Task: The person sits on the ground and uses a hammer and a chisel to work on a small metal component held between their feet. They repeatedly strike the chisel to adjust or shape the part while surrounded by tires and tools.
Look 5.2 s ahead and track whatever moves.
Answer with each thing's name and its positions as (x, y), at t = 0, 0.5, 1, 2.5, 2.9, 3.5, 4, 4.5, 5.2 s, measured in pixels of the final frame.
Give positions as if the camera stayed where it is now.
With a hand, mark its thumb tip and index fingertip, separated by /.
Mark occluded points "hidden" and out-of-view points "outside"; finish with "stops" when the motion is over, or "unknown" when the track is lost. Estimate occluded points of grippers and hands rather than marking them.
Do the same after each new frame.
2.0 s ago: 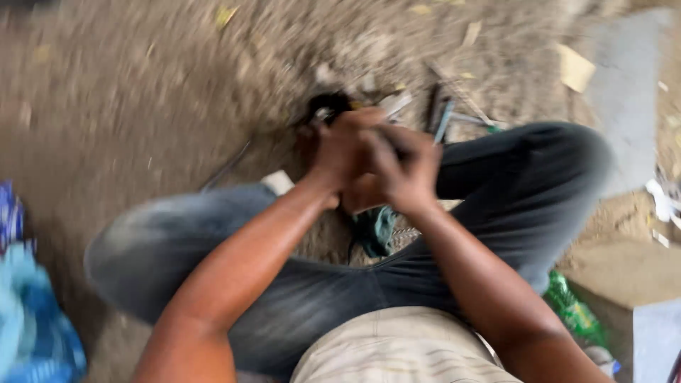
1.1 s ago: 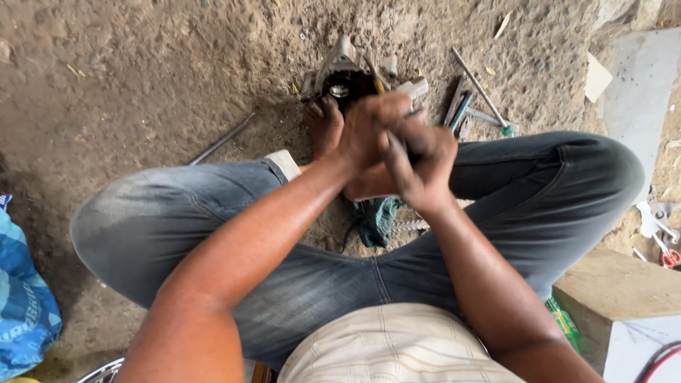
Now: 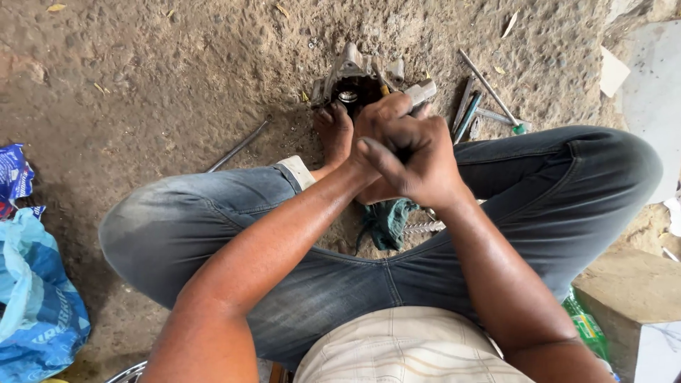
chisel with yellow and green handle: (385, 90) (382, 88) (394, 112) (396, 102) (398, 112) (398, 96) (397, 115) (400, 107) (404, 102)
left hand: (418, 119)/(406, 118) (417, 119)/(402, 129) (435, 148)/(412, 146) (436, 137)/(410, 142) (430, 138)/(413, 144) (425, 142)/(415, 139) (433, 163)/(413, 156) (410, 153)/(403, 142) (426, 139)/(405, 137)
right hand: (368, 155)/(393, 170) (361, 152)/(382, 168) (383, 162)/(394, 171) (457, 153)/(439, 182) (461, 148)/(445, 185) (426, 141)/(417, 165) (453, 152)/(436, 184) (425, 160)/(412, 176) (402, 151)/(406, 167)

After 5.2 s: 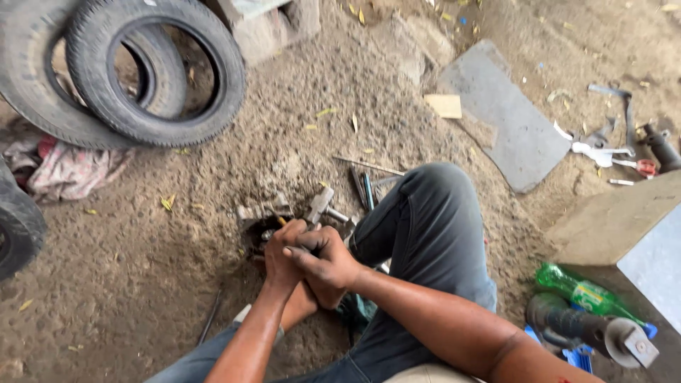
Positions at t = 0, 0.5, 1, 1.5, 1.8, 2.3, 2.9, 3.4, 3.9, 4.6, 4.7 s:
chisel with yellow and green handle: (282, 221) (285, 228) (293, 218) (279, 232) (279, 231) (271, 236) (277, 234) (272, 235) (269, 236) (262, 231) (268, 236)
left hand: (320, 231)/(305, 238) (317, 245)/(304, 240) (317, 242)/(308, 239) (312, 259)/(303, 255) (315, 255)/(299, 253) (314, 249)/(302, 253) (321, 242)/(303, 255) (315, 243)/(299, 250) (321, 243)/(300, 253) (316, 241)/(306, 252) (314, 237)/(304, 248)
right hand: (297, 254)/(311, 261) (299, 249)/(301, 256) (292, 265)/(298, 261) (293, 270)/(289, 263) (285, 268)/(289, 273) (307, 259)/(315, 273) (296, 266)/(310, 277) (295, 263)/(310, 275) (310, 252)/(324, 273) (314, 247)/(323, 266) (314, 249)/(326, 266)

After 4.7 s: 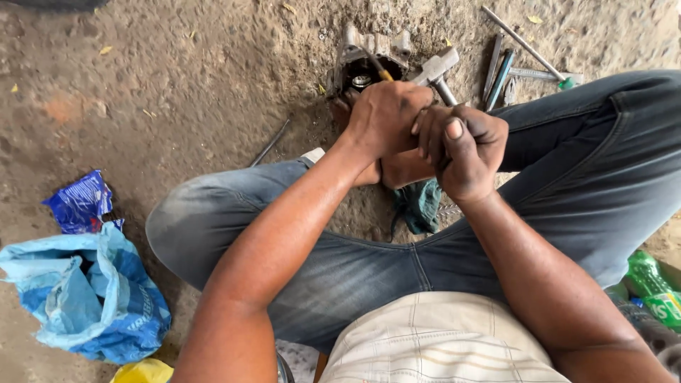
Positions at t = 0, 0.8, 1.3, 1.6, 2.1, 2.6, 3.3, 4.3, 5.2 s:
chisel with yellow and green handle: (385, 76) (383, 68) (386, 81) (389, 80) (386, 68) (386, 69) (383, 69) (379, 82) (396, 88)
right hand: (456, 121)/(447, 148) (442, 104)/(436, 136) (453, 97)/(442, 135) (450, 100)/(440, 138) (446, 104)/(437, 136) (440, 101)/(432, 134) (455, 101)/(441, 138) (468, 102)/(460, 142) (451, 111)/(441, 143)

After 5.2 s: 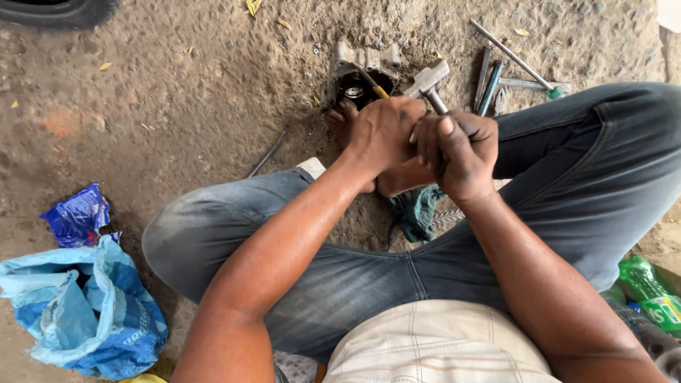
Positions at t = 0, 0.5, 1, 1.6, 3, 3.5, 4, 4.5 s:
chisel with yellow and green handle: (381, 93) (370, 72) (378, 85) (373, 70) (379, 59) (379, 81) (374, 75) (370, 73)
left hand: (412, 115)/(404, 115) (410, 106)/(399, 116) (411, 109)/(403, 113) (415, 98)/(393, 114) (425, 97)/(399, 103) (420, 110)/(401, 114) (424, 103)/(394, 114) (417, 98)/(392, 111)
right hand: (432, 111)/(424, 142) (418, 110)/(412, 137) (402, 107)/(405, 133) (376, 125)/(394, 145) (371, 117)/(396, 135) (378, 144)/(413, 154) (368, 140)/(408, 148) (364, 130)/(389, 147)

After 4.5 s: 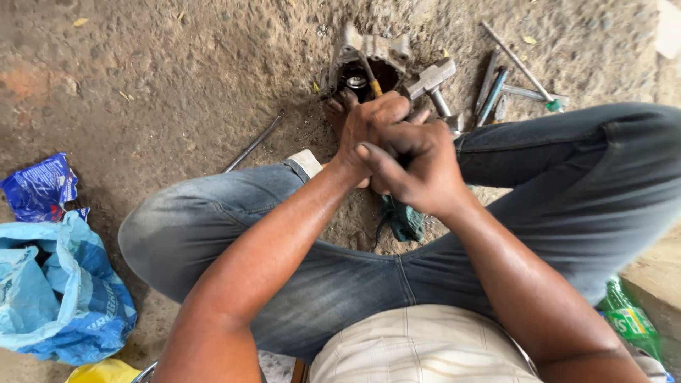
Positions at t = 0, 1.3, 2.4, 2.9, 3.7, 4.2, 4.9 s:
chisel with yellow and green handle: (376, 88) (369, 85) (366, 99) (372, 94) (372, 95) (372, 95) (395, 96)
left hand: (419, 117)/(392, 127) (428, 121)/(406, 113) (428, 130)/(399, 137) (417, 124)/(394, 127) (432, 138)/(409, 138) (430, 144)/(402, 139) (429, 127)/(414, 123)
right hand: (364, 152)/(388, 173) (419, 120)/(427, 159) (407, 138)/(411, 168) (398, 138)/(406, 166) (373, 149)/(387, 172) (379, 168)/(407, 188) (391, 172)/(405, 162)

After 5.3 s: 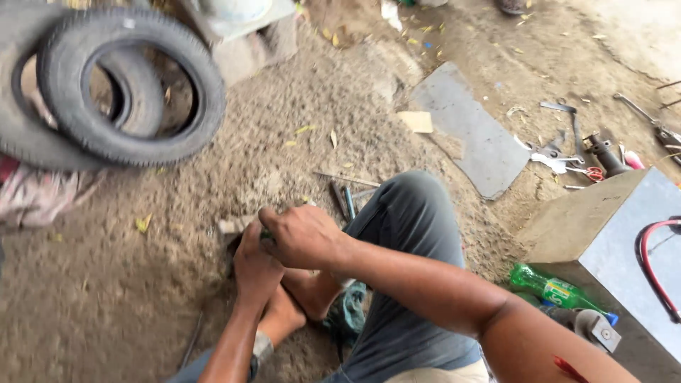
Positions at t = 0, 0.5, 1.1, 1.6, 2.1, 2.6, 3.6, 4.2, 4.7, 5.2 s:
chisel with yellow and green handle: (265, 235) (283, 233) (279, 243) (284, 241) (279, 236) (283, 232) (279, 234) (288, 231) (271, 239) (286, 241)
left hand: (283, 243)/(266, 221) (280, 259)/(265, 222) (271, 263)/(259, 221) (273, 270)/(270, 221) (268, 270)/(269, 222) (268, 264)/(267, 217) (264, 270)/(269, 224) (268, 264)/(274, 221) (258, 271)/(258, 224) (273, 264)/(266, 222)
right hand: (266, 245)/(277, 225) (305, 237)/(289, 213) (292, 256)/(284, 243) (293, 251)/(288, 243) (291, 249)/(288, 240) (297, 242)/(292, 237) (296, 245)/(295, 237) (295, 245)/(292, 235) (297, 278)/(281, 245) (300, 257)/(287, 245)

